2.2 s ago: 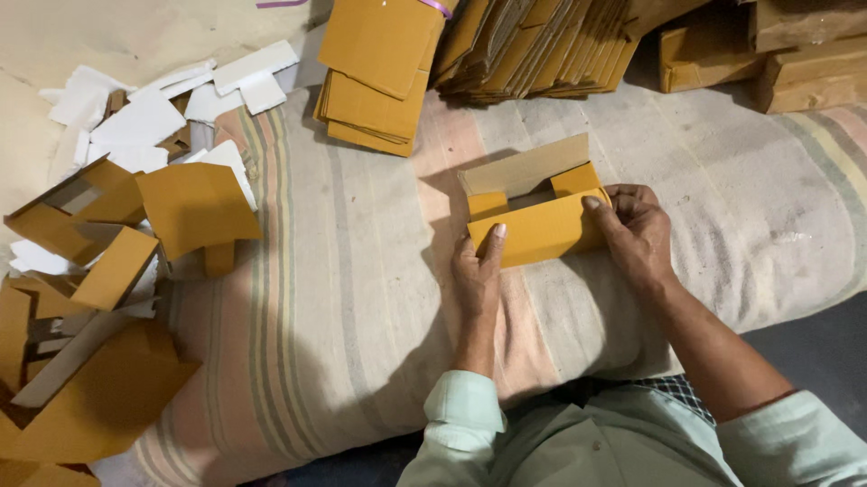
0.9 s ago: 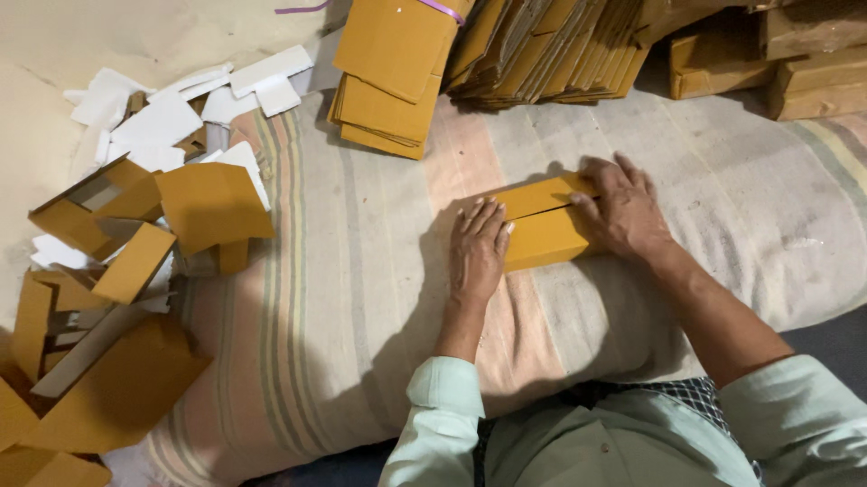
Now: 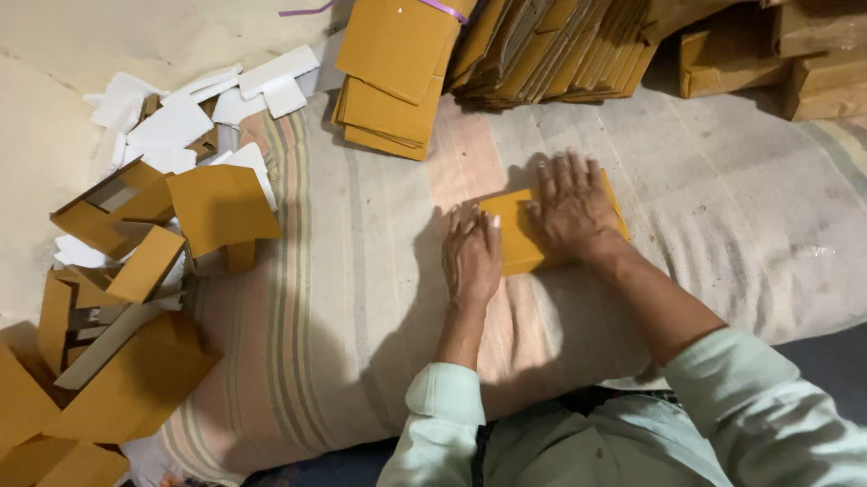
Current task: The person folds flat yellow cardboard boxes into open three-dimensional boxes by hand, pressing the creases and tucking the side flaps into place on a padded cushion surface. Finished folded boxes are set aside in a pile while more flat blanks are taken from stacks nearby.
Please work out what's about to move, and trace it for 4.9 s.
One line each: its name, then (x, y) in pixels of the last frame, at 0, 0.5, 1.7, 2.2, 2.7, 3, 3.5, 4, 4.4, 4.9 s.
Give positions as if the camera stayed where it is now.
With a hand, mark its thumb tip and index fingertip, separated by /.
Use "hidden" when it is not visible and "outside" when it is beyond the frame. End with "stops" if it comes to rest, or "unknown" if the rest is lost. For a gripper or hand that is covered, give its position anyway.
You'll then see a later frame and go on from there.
small yellow cardboard box: (551, 222) (556, 220) (561, 223) (567, 219) (564, 226) (569, 223) (570, 227) (566, 228) (560, 220) (561, 218)
left hand: (496, 221)/(485, 213) (539, 187)/(527, 191) (518, 202)/(483, 203) (498, 209)/(489, 207) (497, 214)/(489, 207) (487, 217)/(491, 210) (491, 220)/(491, 213) (492, 218)/(487, 207) (529, 221)/(532, 190) (578, 261)/(565, 199)
right hand: (527, 200)/(543, 158) (547, 195)/(572, 178) (590, 184)/(611, 152) (516, 208)/(532, 167) (566, 183)/(585, 140) (490, 208)/(503, 173) (514, 205)/(530, 179) (573, 184)/(596, 173) (566, 263)/(587, 185) (582, 271)/(583, 187)

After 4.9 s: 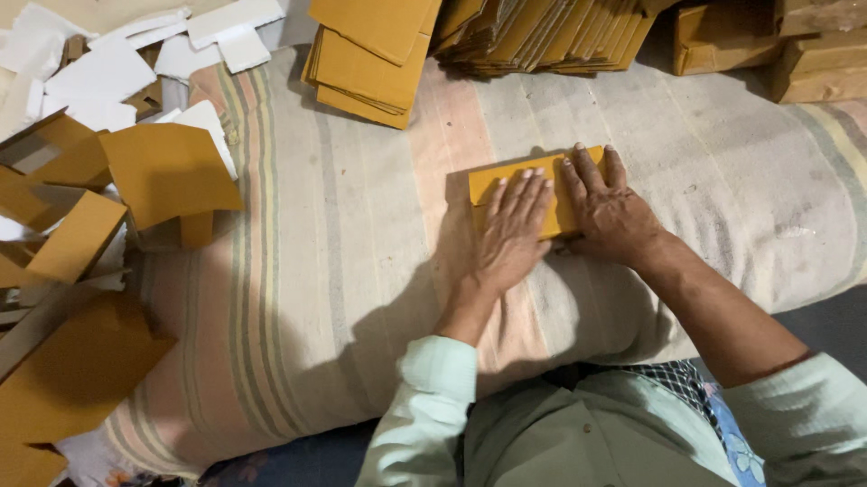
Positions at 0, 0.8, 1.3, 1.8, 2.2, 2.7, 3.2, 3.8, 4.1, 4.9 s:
left hand: (558, 240)/(549, 176) (536, 245)/(533, 180) (536, 215)/(554, 167) (518, 216)/(484, 178) (504, 168)/(487, 162) (542, 231)/(501, 180) (507, 257)/(487, 188) (542, 249)/(495, 182) (524, 226)/(491, 186) (520, 222)/(490, 187)
right hand: (561, 250)/(566, 165) (563, 254)/(567, 167) (562, 248)/(563, 170) (563, 256)/(566, 164) (563, 256)/(565, 166) (559, 250)/(565, 161) (518, 249)/(514, 181) (560, 234)/(581, 171) (490, 178)/(497, 161) (513, 172)/(526, 160)

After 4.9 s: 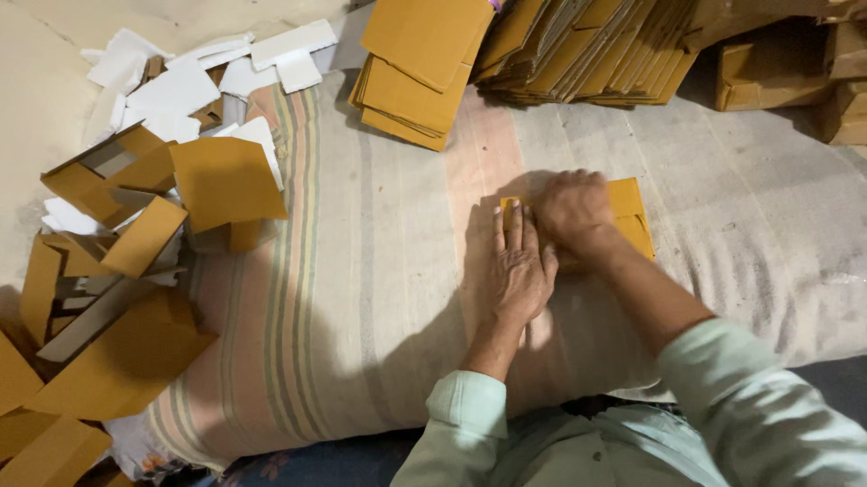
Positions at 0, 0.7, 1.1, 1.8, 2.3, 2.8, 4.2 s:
left hand: (550, 246)/(521, 210) (543, 241)/(515, 209) (535, 242)/(510, 207) (569, 224)/(544, 189) (572, 189)/(560, 185) (539, 199)/(521, 191) (509, 219)/(489, 192)
right hand: (545, 197)/(559, 185) (555, 190)/(586, 159) (511, 205)/(527, 189) (584, 213)/(608, 173) (605, 208)/(613, 171) (600, 211)/(612, 176) (523, 213)/(541, 184)

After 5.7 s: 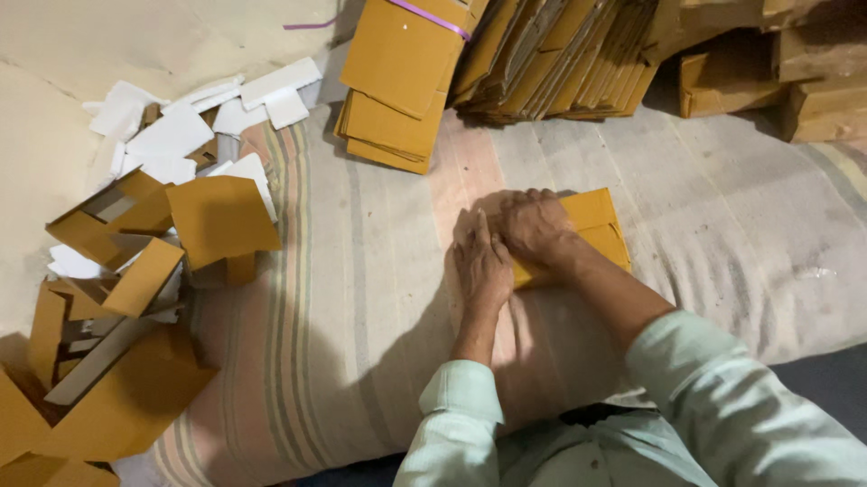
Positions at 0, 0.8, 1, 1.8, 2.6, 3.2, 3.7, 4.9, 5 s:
left hand: (496, 237)/(478, 210) (492, 227)/(476, 203) (496, 231)/(478, 204) (521, 232)/(503, 202) (521, 234)/(509, 204) (522, 280)/(503, 230) (514, 209)/(491, 194) (525, 225)/(496, 212) (532, 224)/(495, 213)
right hand: (498, 231)/(509, 210) (488, 224)/(504, 205) (536, 215)/(552, 199) (562, 234)/(590, 187) (531, 286)/(548, 205) (553, 273)/(572, 201) (559, 218)/(574, 174) (549, 220)/(594, 186) (553, 215)/(592, 187)

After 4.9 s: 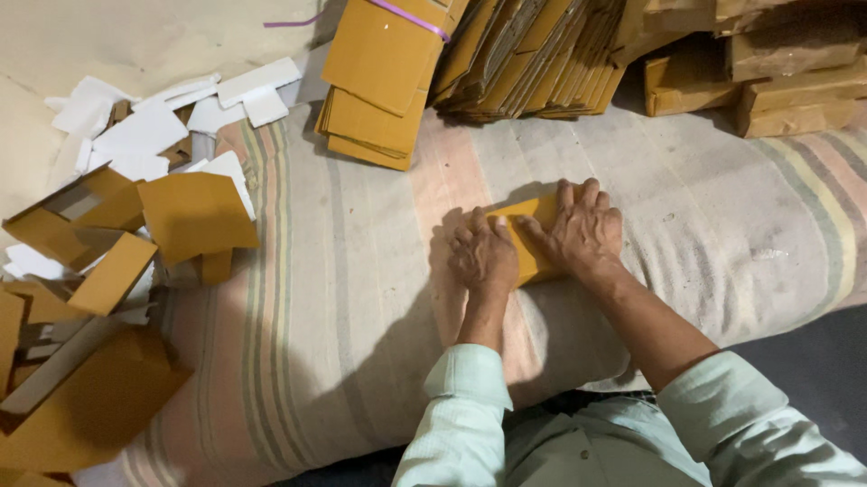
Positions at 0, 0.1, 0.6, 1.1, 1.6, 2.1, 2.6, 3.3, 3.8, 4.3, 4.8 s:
left hand: (504, 222)/(475, 210) (510, 221)/(474, 211) (505, 216)/(478, 215) (496, 220)/(481, 214) (536, 228)/(482, 207) (510, 227)/(474, 210) (511, 228)/(476, 213) (505, 225)/(473, 216) (511, 221)/(476, 221) (501, 220)/(477, 220) (498, 219)/(475, 216)
right hand: (527, 216)/(568, 184) (530, 212)/(566, 185) (551, 200)/(568, 191) (543, 203)/(566, 174) (546, 215)/(566, 177) (527, 225)/(572, 183) (537, 220)/(569, 185) (530, 219)/(572, 190) (533, 217)/(580, 201) (556, 195)/(577, 194) (552, 195)/(576, 194)

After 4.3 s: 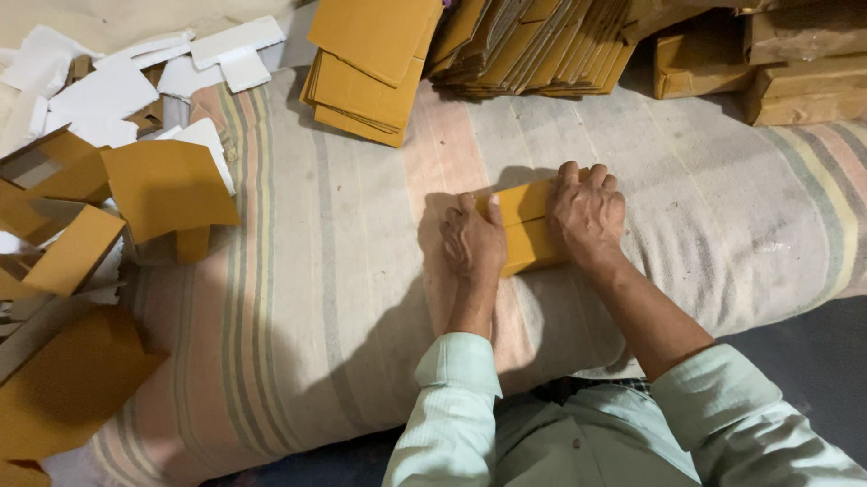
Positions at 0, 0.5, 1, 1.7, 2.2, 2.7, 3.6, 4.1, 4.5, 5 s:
left hand: (496, 202)/(470, 201) (493, 201)/(469, 197) (489, 200)/(470, 199) (488, 200)/(470, 197) (490, 201)/(469, 199) (498, 206)/(468, 201) (487, 203)/(472, 201) (489, 200)/(472, 197) (500, 215)/(472, 191) (498, 221)/(464, 200)
right hand: (553, 178)/(574, 177) (549, 178)/(574, 177) (538, 191)/(571, 181) (547, 179)/(572, 179) (538, 192)/(572, 183) (537, 196)/(572, 184) (544, 188)/(567, 180) (544, 194)/(562, 164) (535, 196)/(563, 168) (536, 193)/(563, 168)

